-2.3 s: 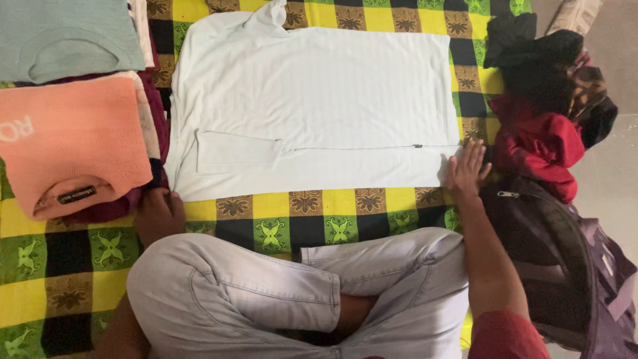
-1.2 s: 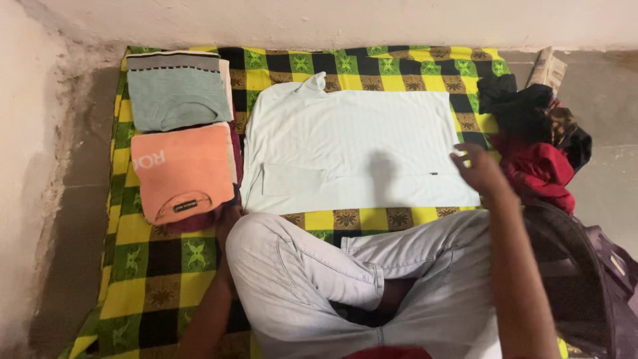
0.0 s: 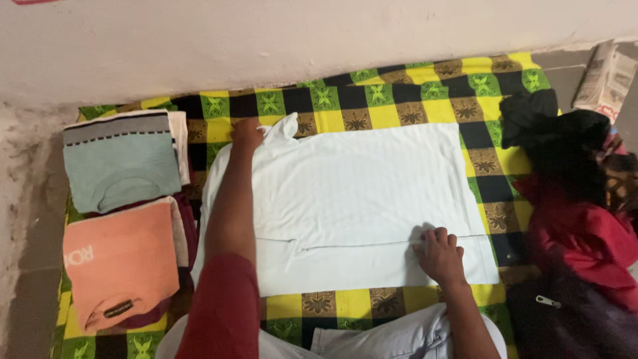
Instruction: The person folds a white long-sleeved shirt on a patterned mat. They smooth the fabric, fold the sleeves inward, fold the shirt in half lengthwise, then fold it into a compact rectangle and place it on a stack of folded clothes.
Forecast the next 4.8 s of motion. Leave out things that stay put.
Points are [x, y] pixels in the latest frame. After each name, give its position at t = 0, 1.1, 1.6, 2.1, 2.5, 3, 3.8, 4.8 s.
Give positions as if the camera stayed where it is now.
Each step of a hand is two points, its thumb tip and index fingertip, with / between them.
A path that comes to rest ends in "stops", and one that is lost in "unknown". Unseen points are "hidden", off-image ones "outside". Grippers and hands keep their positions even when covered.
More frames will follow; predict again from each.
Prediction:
white long-sleeved shirt: [347, 209] [347, 218] [333, 215] [334, 218] [337, 216] [333, 219] stops
left hand: [266, 130]/[260, 125] [281, 199]/[274, 191] [252, 196]/[272, 188] [242, 185]/[263, 168] [235, 186]/[257, 173] [227, 202]/[251, 195] [235, 218]/[245, 205] [238, 214]/[245, 206]
right hand: [416, 250]/[426, 236] [412, 248]/[423, 231] [430, 179]/[422, 172] [428, 128]/[418, 123] [440, 153]/[434, 147] [434, 180]/[431, 173] [442, 144]/[453, 148] [456, 161]/[444, 146]

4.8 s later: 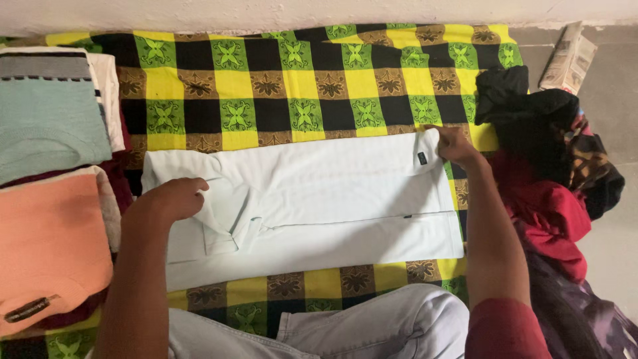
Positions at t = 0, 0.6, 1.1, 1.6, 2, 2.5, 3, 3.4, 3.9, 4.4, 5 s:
left hand: [194, 199]/[202, 188] [199, 197]/[199, 191] [203, 197]/[202, 190] [210, 194]/[206, 185] [232, 193]/[206, 166] [229, 195]/[200, 168] [229, 196]/[200, 169] [229, 194]/[200, 167] [231, 194]/[202, 167] stops
right hand: [441, 150]/[430, 133] [444, 143]/[441, 133] [430, 147]/[441, 151] [447, 145]/[450, 144] [443, 134]/[451, 139] [442, 146]/[448, 146] [438, 143]/[448, 141] [437, 145]/[440, 139] [440, 136]/[444, 128] [436, 151]/[440, 133] [470, 154]/[469, 143]

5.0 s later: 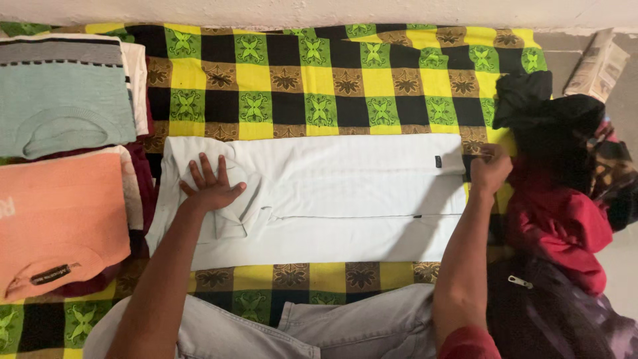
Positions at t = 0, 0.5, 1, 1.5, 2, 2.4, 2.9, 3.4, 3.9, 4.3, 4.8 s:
white long-sleeved shirt: [310, 199] [310, 199] [316, 200] [316, 200] [318, 233] [299, 238] [295, 224] [302, 222] [315, 228] [320, 226] [312, 212]
left hand: [246, 185]/[221, 157] [246, 186]/[220, 159] [245, 187]/[219, 159] [249, 186]/[223, 158] [175, 153]/[168, 152] [185, 149]/[180, 155] [183, 149]/[178, 140] [194, 173]/[190, 172] [208, 220]/[197, 213] [179, 151]/[160, 143] [176, 141]/[171, 140]
right hand: [483, 159]/[483, 149] [473, 173]/[476, 160] [427, 143]/[445, 131] [374, 146]/[399, 124] [250, 245]/[253, 227] [232, 252]/[226, 248] [222, 242]/[224, 238] [243, 239]/[257, 236] [273, 239]/[276, 247] [292, 226]/[299, 229] [455, 163]/[473, 162]

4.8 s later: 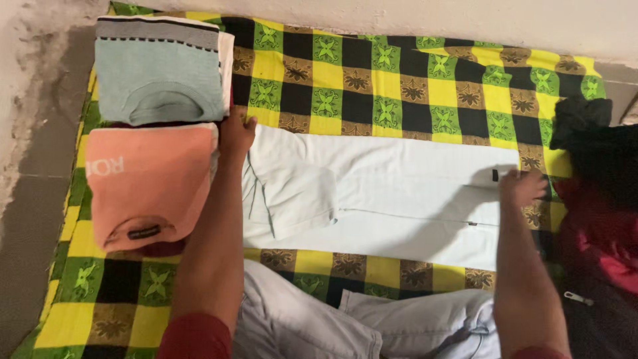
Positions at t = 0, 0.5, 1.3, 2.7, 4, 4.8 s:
white long-sleeved shirt: [375, 196] [374, 191] [374, 193] [383, 212] [366, 199] [372, 202]
left hand: [253, 119]/[248, 118] [238, 119]/[232, 123] [245, 124]/[231, 116] [258, 177]/[251, 173] [277, 176]/[283, 162] [279, 162]/[275, 164]
right hand: [513, 167]/[533, 169] [518, 162]/[523, 169] [504, 188]/[502, 187] [328, 231]/[324, 222] [318, 184]/[325, 175] [310, 150]/[315, 148]

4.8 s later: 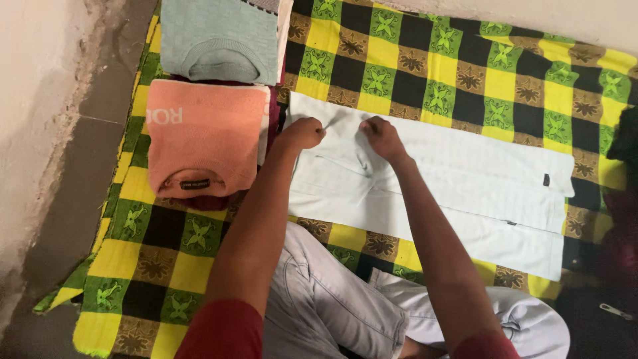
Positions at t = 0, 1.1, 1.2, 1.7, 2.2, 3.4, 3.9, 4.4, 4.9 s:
left hand: [326, 133]/[320, 134] [326, 128]/[315, 124] [324, 133]/[315, 127] [315, 132]/[307, 135] [318, 133]/[308, 138] [303, 149]/[299, 141] [314, 152]/[306, 147] [314, 137]/[305, 139] [327, 114]/[314, 111]
right hand: [360, 124]/[364, 123] [373, 163]/[395, 138] [378, 166]/[399, 137] [378, 159]/[381, 154] [375, 152]/[384, 146] [376, 146]/[382, 142] [375, 162]/[380, 147] [372, 164]/[381, 167] [371, 155]/[381, 162]

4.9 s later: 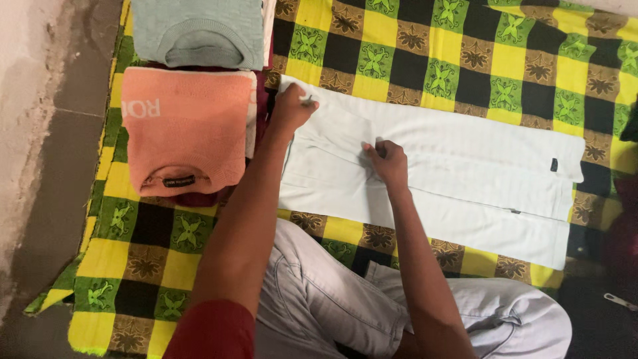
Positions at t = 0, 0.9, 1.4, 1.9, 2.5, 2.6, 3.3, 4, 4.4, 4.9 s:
left hand: [319, 102]/[305, 98] [298, 139]/[288, 129] [297, 103]/[293, 100] [315, 120]/[307, 89] [321, 144]/[330, 111] [331, 150]/[337, 126] [324, 137]/[324, 131] [320, 138]/[325, 132] [330, 160]/[334, 147] [327, 155]/[331, 148]
right hand: [366, 146]/[377, 153] [375, 115]/[385, 122] [372, 149]/[379, 149] [435, 147]/[453, 127] [545, 187]/[542, 172] [546, 184]/[545, 175] [555, 187]/[553, 179] [544, 189]/[546, 183] [537, 216]/[540, 206] [538, 209]/[542, 202]

